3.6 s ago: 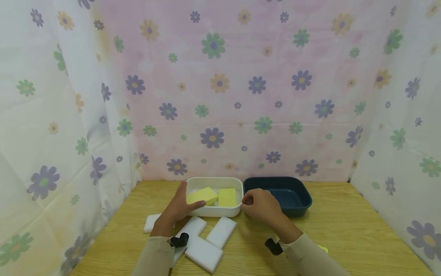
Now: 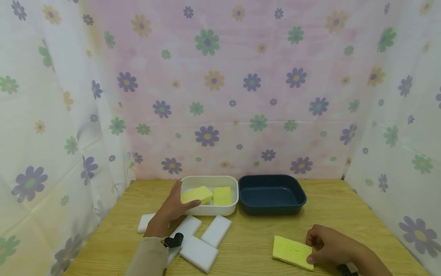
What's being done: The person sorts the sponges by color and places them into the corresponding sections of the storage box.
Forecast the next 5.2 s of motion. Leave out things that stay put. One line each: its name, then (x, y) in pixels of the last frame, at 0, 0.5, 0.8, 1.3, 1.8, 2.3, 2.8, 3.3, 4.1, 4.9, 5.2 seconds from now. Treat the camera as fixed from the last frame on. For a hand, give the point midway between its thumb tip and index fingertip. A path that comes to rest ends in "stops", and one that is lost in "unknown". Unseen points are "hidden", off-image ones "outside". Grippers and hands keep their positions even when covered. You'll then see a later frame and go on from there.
yellow sponge: (293, 252) (290, 249) (288, 243) (284, 228) (275, 212) (260, 198) (247, 193) (238, 190) (226, 188) (220, 197) (221, 197)
right hand: (305, 250) (304, 248) (303, 244) (300, 234) (287, 217) (271, 205) (257, 201) (246, 197) (232, 193) (223, 200) (223, 202)

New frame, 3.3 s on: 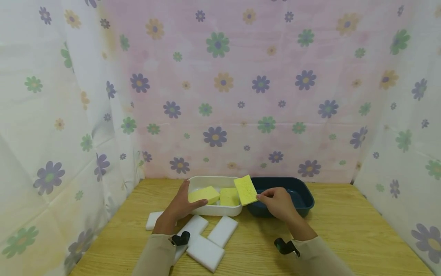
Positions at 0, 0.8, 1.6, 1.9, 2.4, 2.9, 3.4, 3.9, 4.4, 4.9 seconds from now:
yellow sponge: (246, 190) (233, 188) (228, 197) stops
right hand: (253, 198) (239, 193) (230, 200) (230, 202) (230, 204) (227, 208) (229, 204) (232, 201) (256, 194) (291, 189)

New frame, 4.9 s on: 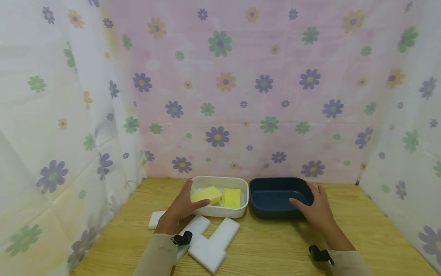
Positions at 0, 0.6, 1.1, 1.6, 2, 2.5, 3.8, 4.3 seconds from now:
white sponge: (156, 220) (156, 220) (156, 220) (156, 220) (156, 220) (156, 220) (166, 218) (166, 216)
left hand: (195, 189) (195, 189) (195, 189) (194, 186) (185, 188) (158, 206) (152, 219) (151, 217)

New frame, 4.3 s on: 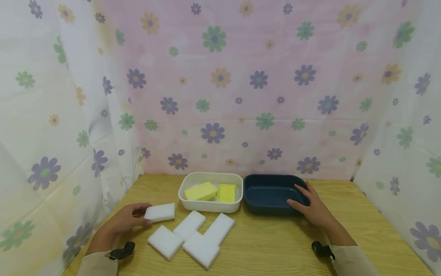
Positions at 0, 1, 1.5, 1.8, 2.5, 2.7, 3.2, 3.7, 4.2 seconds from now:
white sponge: (160, 212) (163, 198) (181, 193) (192, 191) (215, 187) (221, 186) (232, 188) (241, 189) (248, 191)
left hand: (147, 213) (150, 199) (169, 194) (179, 192) (202, 190) (208, 189) (220, 194) (231, 197) (240, 200)

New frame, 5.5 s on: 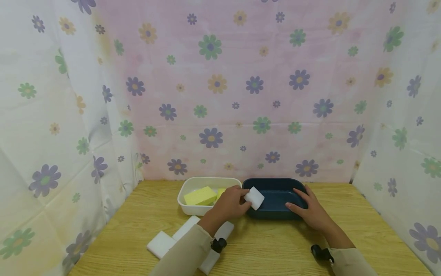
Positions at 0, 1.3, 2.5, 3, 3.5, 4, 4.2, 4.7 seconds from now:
white sponge: (254, 198) (267, 201) stops
left hand: (247, 197) (238, 199) (188, 214) (167, 227) (155, 237) stops

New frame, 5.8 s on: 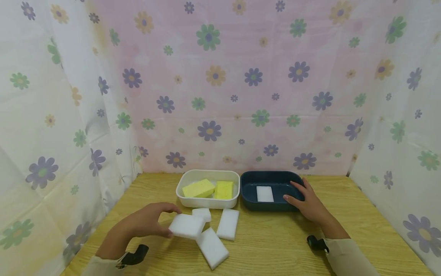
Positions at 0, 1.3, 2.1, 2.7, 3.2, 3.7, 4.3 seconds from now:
white sponge: (187, 226) (235, 211) (252, 192) (254, 185) (256, 185) (258, 188) (258, 189)
left hand: (174, 224) (220, 210) (237, 197) (244, 190) (247, 191) (246, 192) (241, 192)

